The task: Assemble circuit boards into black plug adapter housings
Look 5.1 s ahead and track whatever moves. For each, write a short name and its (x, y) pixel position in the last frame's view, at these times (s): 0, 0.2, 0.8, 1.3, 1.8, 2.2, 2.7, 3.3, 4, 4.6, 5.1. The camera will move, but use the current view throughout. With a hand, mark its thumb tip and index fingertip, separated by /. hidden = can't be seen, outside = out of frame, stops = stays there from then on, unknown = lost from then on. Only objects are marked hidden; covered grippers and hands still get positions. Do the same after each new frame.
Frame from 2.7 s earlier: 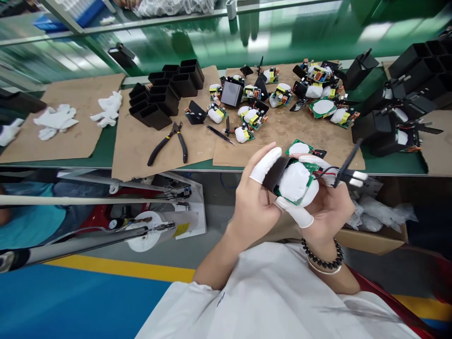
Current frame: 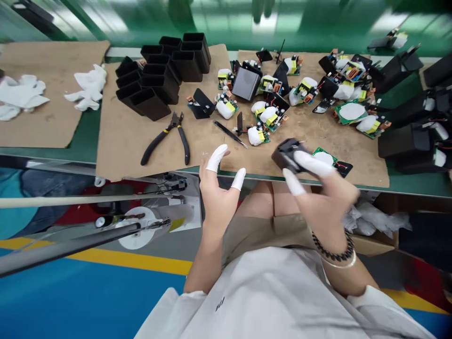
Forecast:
black plug adapter housing: (287, 156) (278, 161) (273, 163) (271, 162) (272, 162) (272, 164) (271, 163) (274, 163) (276, 161) (280, 163) (283, 161)
circuit board with black plug cap: (292, 155) (281, 160) (277, 161) (274, 159) (274, 160) (274, 162) (273, 160) (278, 162) (279, 160) (283, 162) (286, 161)
circuit board with white and yellow components: (395, 40) (395, 40) (395, 40) (395, 40) (395, 40) (395, 40) (395, 40) (395, 40) (395, 40) (395, 40) (236, 26)
left hand: (239, 169)/(225, 146) (252, 173)/(240, 146) (280, 172)/(266, 147) (273, 173)/(263, 147) (273, 170)/(269, 147) (272, 168)/(267, 144) (272, 169)/(269, 145) (251, 184)/(228, 149) (285, 172)/(276, 140) (235, 147)/(227, 119) (237, 14)/(228, 10)
right hand: (286, 172)/(290, 158) (281, 173)/(280, 158) (286, 170)/(281, 155) (276, 174)/(271, 163) (267, 174)/(271, 151) (268, 169)/(267, 150) (268, 171)/(267, 152) (275, 172)/(277, 155) (275, 171)/(271, 147) (276, 171)/(274, 153) (274, 169)/(277, 146)

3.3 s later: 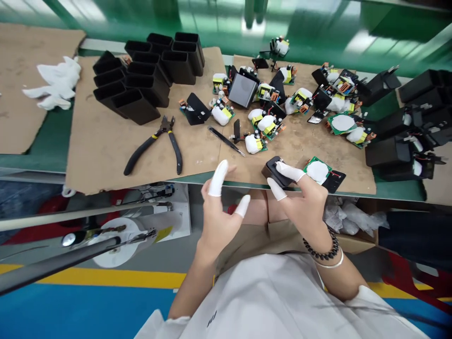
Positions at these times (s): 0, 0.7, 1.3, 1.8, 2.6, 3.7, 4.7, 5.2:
black plug adapter housing: (276, 172) (277, 170) (282, 172) (284, 170) (289, 171) (298, 186) (278, 172) (277, 173)
circuit board with black plug cap: (280, 171) (280, 169) (285, 171) (287, 170) (292, 170) (308, 191) (280, 171) (280, 172)
circuit board with white and yellow components: (280, 46) (280, 46) (280, 46) (232, 27) (305, 95) stops
left hand: (251, 193)/(228, 158) (286, 181)/(277, 148) (237, 157)/(229, 127) (233, 15)/(224, 10) (292, 99)/(294, 68) (246, 165)/(242, 147) (273, 171)/(278, 153) (268, 172)/(272, 150)
right hand: (276, 181)/(280, 165) (276, 179)/(273, 156) (278, 180)/(277, 163) (275, 178)/(278, 155) (281, 176)/(286, 155) (283, 201)/(291, 180) (274, 182)/(276, 166) (272, 176)/(267, 171)

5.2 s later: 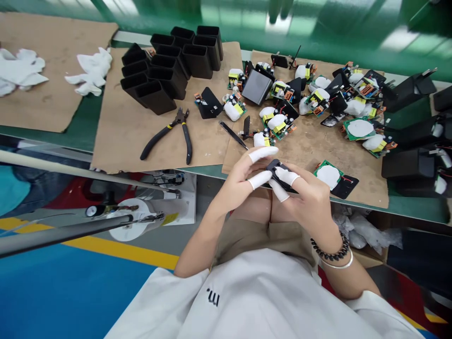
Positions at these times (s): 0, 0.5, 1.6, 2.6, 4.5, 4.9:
black plug adapter housing: (279, 175) (307, 176) (281, 166) (290, 199) (250, 248) (243, 218)
circuit board with black plug cap: (282, 174) (321, 181) (285, 164) (315, 198) (323, 284) (333, 205)
left hand: (270, 173)/(277, 152) (241, 164)/(235, 142) (284, 179)/(284, 146) (302, 237)/(280, 180) (234, 239)/(241, 227) (247, 229)/(247, 214)
right hand: (274, 178)/(270, 172) (256, 170)/(262, 153) (283, 178)/(288, 162) (310, 202)/(316, 182) (304, 273)/(313, 268) unknown

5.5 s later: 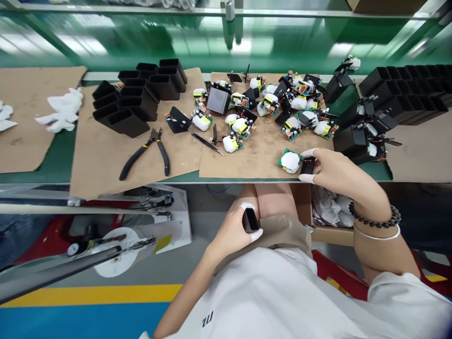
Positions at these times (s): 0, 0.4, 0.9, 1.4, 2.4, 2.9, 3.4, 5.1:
black plug adapter housing: (250, 220) (252, 220) (248, 214) (254, 201) (259, 216) (259, 218) (258, 219) (252, 216)
circuit board with black plug cap: (290, 161) (263, 164) (266, 163) (276, 199) (274, 225) (277, 231) (275, 231) (268, 223)
left hand: (258, 229)/(253, 216) (260, 230)/(256, 213) (260, 224)/(253, 204) (285, 223)/(264, 182) (292, 238)/(279, 188) (297, 253)/(281, 193) (296, 257)/(281, 195) (286, 257)/(275, 188)
right hand: (300, 174)/(299, 160) (260, 132)/(261, 110) (272, 167)/(262, 163) (270, 228)/(267, 175) (277, 232)/(269, 198) (270, 253)/(268, 204) (287, 251)/(267, 206) (274, 236)/(261, 200)

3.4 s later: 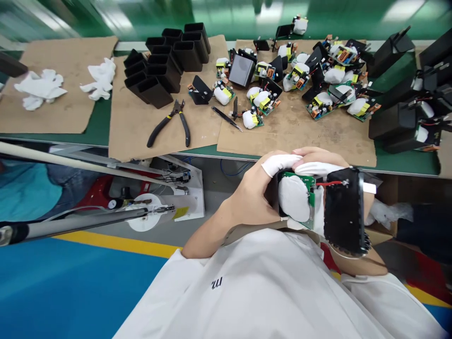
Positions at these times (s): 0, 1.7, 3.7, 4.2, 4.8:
black plug adapter housing: (275, 191) (269, 188) hidden hidden (279, 161)
circuit board with black plug cap: (297, 197) (288, 190) hidden hidden (285, 160)
left hand: (311, 231)/(304, 167) (300, 230)/(297, 162) unknown
right hand: (308, 216)/(288, 175) (293, 204)/(282, 169) unknown

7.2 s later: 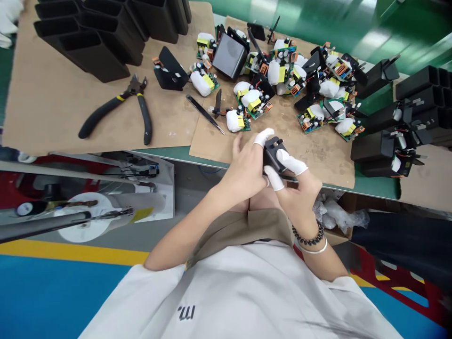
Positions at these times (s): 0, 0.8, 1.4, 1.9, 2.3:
black plug adapter housing: (275, 157) (289, 152) (293, 151) stops
circuit board with black plug cap: (278, 154) (292, 150) (297, 150) (298, 148) (299, 148)
left hand: (270, 172)/(274, 137) (293, 157)/(299, 135) (296, 160)/(285, 151) stops
right hand: (267, 172)/(274, 155) (280, 164)/(293, 137) (295, 165)/(302, 145) (291, 163)/(311, 139) (308, 156)/(305, 146)

